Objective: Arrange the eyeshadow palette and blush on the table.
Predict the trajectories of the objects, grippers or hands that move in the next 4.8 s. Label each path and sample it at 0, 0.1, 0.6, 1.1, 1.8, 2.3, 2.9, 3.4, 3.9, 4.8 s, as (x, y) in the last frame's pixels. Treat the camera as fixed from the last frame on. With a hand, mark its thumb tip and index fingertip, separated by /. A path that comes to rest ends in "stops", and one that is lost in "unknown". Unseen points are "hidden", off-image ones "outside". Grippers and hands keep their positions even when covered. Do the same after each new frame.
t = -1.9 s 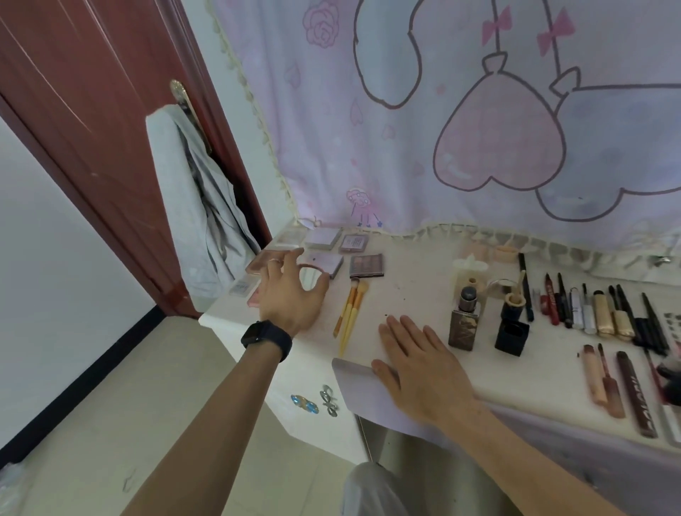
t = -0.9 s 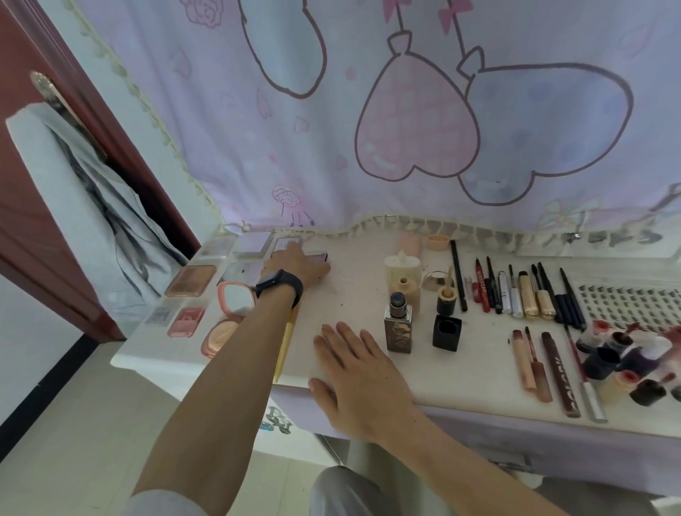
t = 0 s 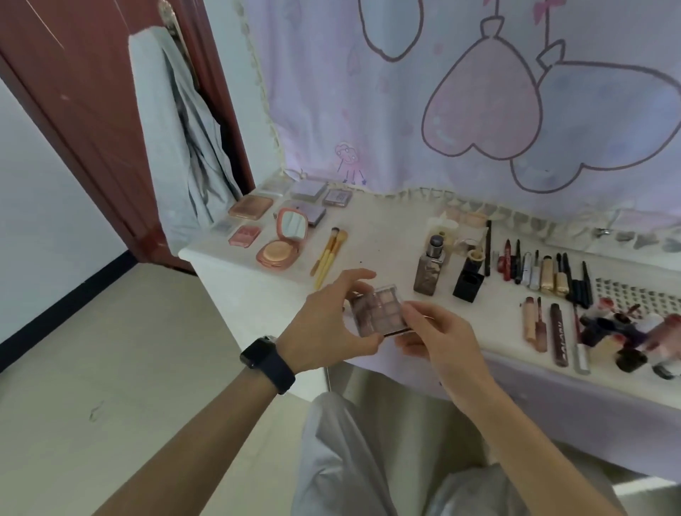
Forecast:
nine-pan eyeshadow palette with clear lid: (380, 313) (395, 323) (449, 359) (465, 374) (454, 369) (421, 376) (396, 358) (323, 267) (353, 216) (383, 211)
left hand: (379, 340)/(376, 276) (397, 350)/(392, 285) (476, 388)/(454, 322) (497, 415)/(485, 337) (472, 399)/(449, 325) (422, 409)/(419, 338) (410, 386)/(400, 324) (344, 266)/(317, 235) (368, 210)/(345, 209) (392, 212)/(370, 208)
right hand: (406, 305)/(398, 306) (419, 326)/(413, 324) (472, 376)/(455, 373) (476, 372)/(464, 369) (484, 361)/(458, 363) (472, 354)/(448, 354) (429, 332)/(402, 336) (371, 308)/(366, 294) (348, 296)/(354, 264) (350, 298)/(357, 269)

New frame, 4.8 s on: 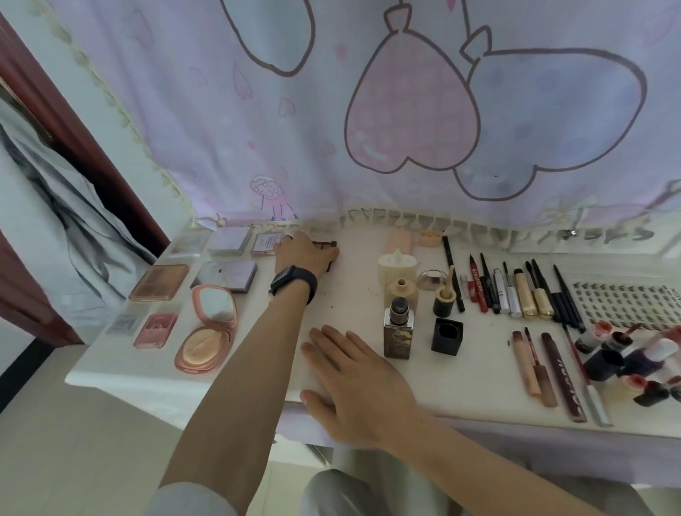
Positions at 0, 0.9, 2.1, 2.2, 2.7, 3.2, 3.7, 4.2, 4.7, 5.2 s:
silver rectangular mirrored powder compact: (226, 276) (226, 276) (228, 270) (224, 262) (229, 260) (372, 463) (482, 501) outside outside outside
left hand: (335, 249)/(308, 248) (304, 234)/(273, 223) (248, 268)/(216, 260) (244, 258)/(213, 254) (254, 279)/(216, 240) outside/(366, 403) outside/(443, 419) outside/(480, 429) outside/(445, 425) outside/(458, 484)
right hand: (308, 389)/(309, 341) (308, 388)/(309, 341) (306, 387)/(305, 337) (305, 388)/(304, 336) (308, 384)/(306, 347) (405, 459)/(383, 427) outside/(466, 508) outside/(463, 460) outside/(453, 459) (465, 512)/(442, 498)

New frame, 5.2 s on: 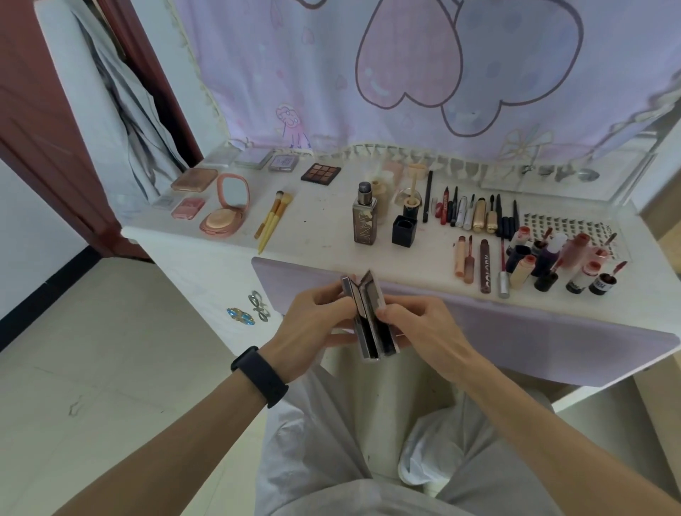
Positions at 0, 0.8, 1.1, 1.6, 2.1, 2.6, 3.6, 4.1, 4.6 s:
silver rectangular mirrored powder compact: (368, 317) (293, 294) (284, 287) (281, 252) (324, 199) (328, 198) (318, 191) stops
left hand: (362, 310)/(375, 297) (272, 285)/(270, 254) (289, 331)/(278, 257) (300, 281)/(291, 240) (348, 211)/(311, 192) (352, 210)/(302, 198) (335, 212)/(288, 185) (305, 196)/(288, 177) (191, 201)/(191, 199)
right hand: (373, 308)/(359, 294) (299, 275)/(301, 284) (275, 263)/(273, 276) (314, 253)/(313, 263) (346, 289)/(345, 261) (344, 288)/(347, 260) (344, 288)/(347, 260) (346, 286)/(347, 263) (296, 282)/(298, 246)

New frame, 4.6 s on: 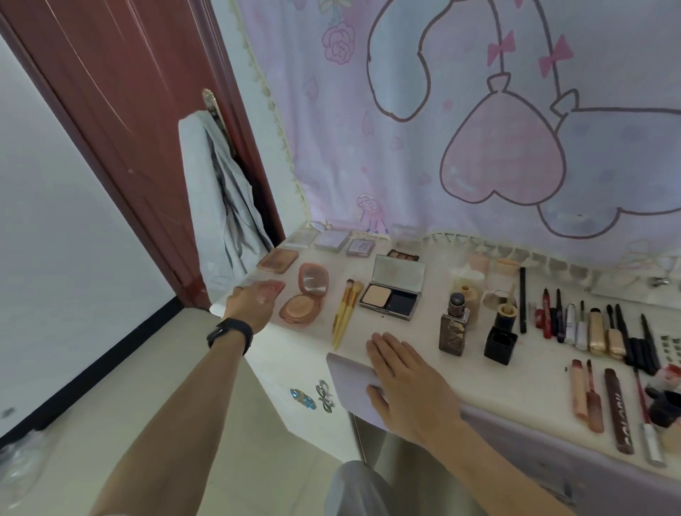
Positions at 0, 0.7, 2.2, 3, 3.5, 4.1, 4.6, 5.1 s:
small pink blush palette with clear lid: (272, 288) (260, 285) (481, 415) (468, 428) (483, 427) (477, 415) (390, 404) (354, 385)
left hand: (274, 288)/(274, 284) (271, 280)/(265, 285) (489, 445)/(486, 387) (477, 400)/(475, 420) (485, 422)/(476, 392) (456, 394)/(465, 385) (406, 429)/(401, 371) (359, 404)/(365, 373)
right hand: (372, 388)/(375, 346) (371, 386)/(374, 342) (494, 421)/(471, 421) (470, 461)/(473, 426) (486, 435)/(480, 406) (495, 391)/(476, 399) (422, 375)/(406, 388) (374, 361)/(361, 373)

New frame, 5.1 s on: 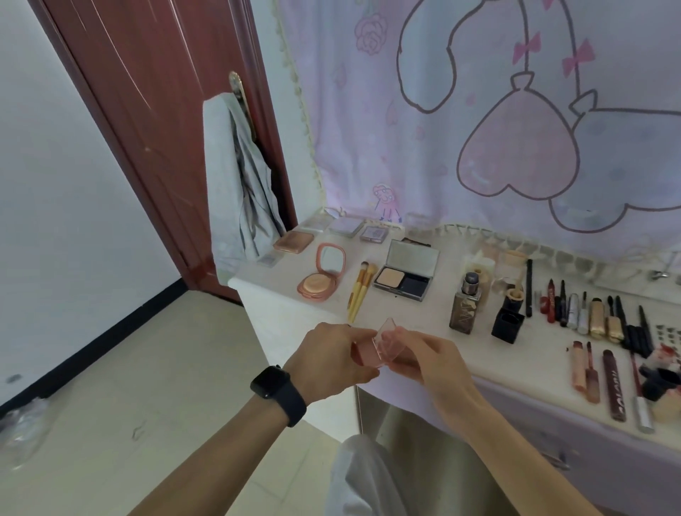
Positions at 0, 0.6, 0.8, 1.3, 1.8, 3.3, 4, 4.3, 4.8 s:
small pink blush palette with clear lid: (373, 349) (275, 261) (284, 260) (292, 273) (288, 277) stops
small clear square case of pale eyeshadow: (270, 257) (270, 257) (270, 257) (270, 257) (269, 261) (404, 334) (543, 413) (544, 419) (545, 423)
left hand: (377, 367)/(382, 341) (286, 268)/(271, 257) (295, 269)/(279, 260) (302, 273)/(290, 279) (284, 264)/(277, 261) (410, 349)/(394, 315) (540, 415)/(534, 374) (550, 434)/(540, 382) (545, 441)/(541, 394)
right hand: (393, 328)/(379, 339) (377, 339)/(383, 321) (375, 337)/(382, 317) (376, 338)/(383, 317) (376, 337)/(384, 317) (454, 337)/(430, 342) (538, 414)/(519, 408) (540, 417)/(517, 406) (543, 406)/(522, 404)

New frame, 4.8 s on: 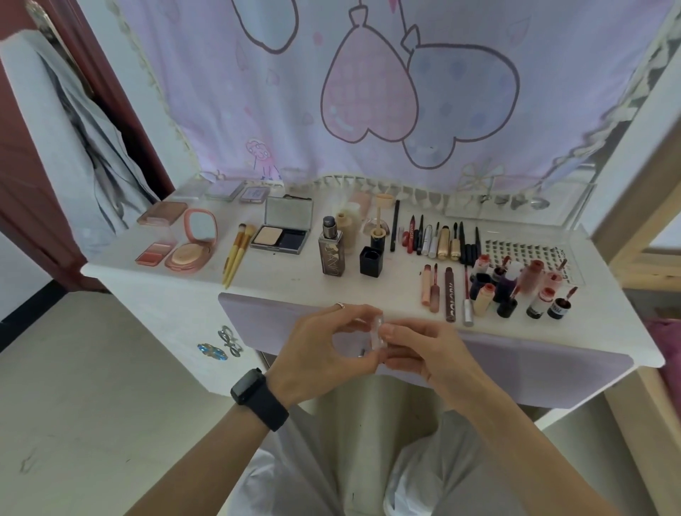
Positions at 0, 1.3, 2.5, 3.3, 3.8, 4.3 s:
small clear square case of pale eyeshadow: (379, 336) (359, 326) (343, 298) (295, 301) (258, 300) (149, 270)
left hand: (384, 352)/(382, 313) (355, 311)/(360, 304) (336, 297)/(335, 282) (280, 276)/(293, 285) (274, 298)/(260, 284) (173, 270)/(165, 266)
right hand: (379, 323)/(371, 326) (369, 331)/(362, 310) (352, 310)/(358, 275) (322, 308)/(320, 296) (284, 322)/(282, 302) (268, 301)/(262, 281)

